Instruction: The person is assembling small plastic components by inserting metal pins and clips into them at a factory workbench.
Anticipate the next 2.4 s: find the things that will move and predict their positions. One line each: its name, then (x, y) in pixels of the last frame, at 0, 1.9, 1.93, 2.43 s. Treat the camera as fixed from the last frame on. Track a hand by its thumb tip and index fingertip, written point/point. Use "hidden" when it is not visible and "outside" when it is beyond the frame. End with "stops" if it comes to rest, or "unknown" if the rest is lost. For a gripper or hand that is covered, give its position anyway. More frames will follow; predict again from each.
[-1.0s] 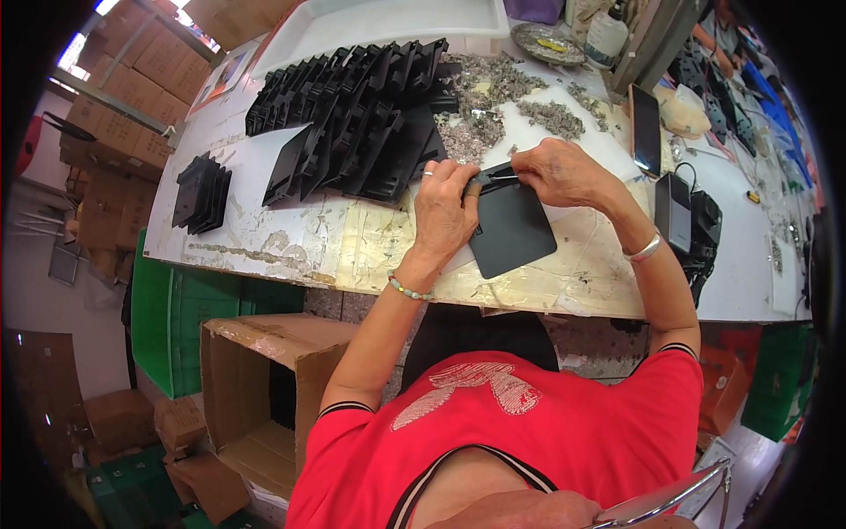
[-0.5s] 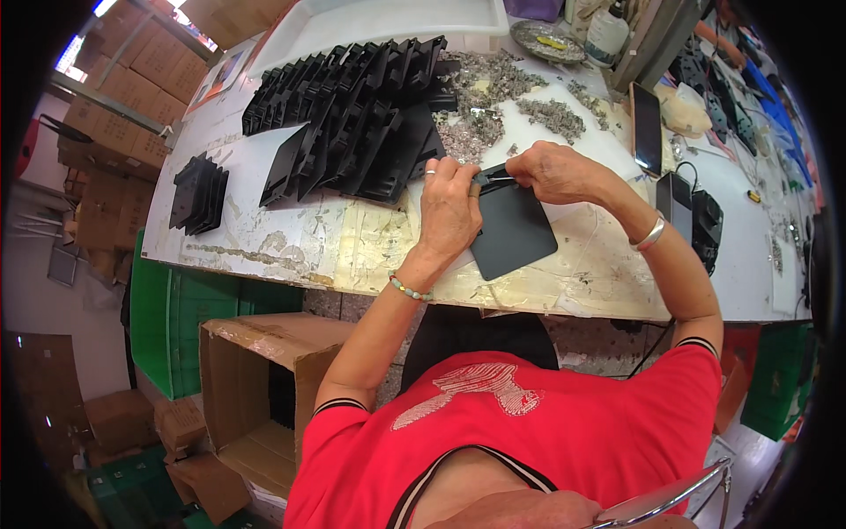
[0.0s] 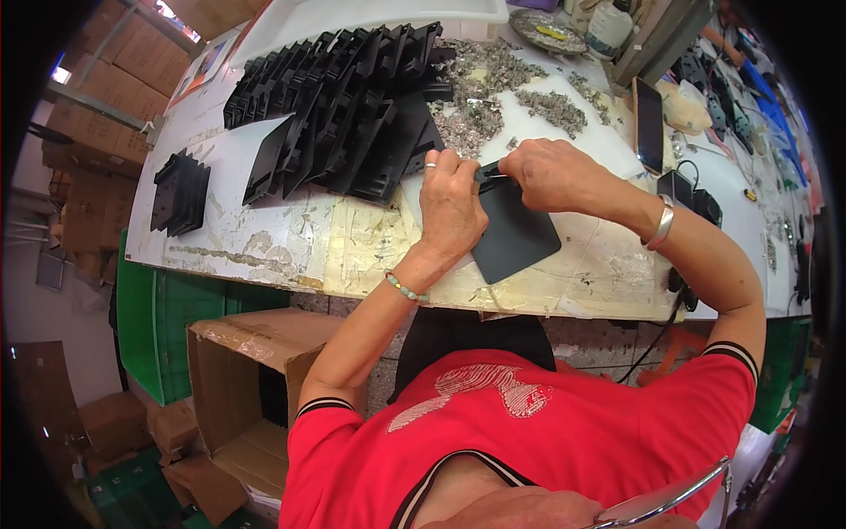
thin metal pin: hidden (534, 120) (533, 119) (519, 130)
left hand: (468, 183)/(478, 168) (492, 130)/(493, 127) (492, 131)/(494, 127) (494, 144)/(494, 142)
right hand: (529, 180)/(521, 180) (510, 140)/(503, 132) stops

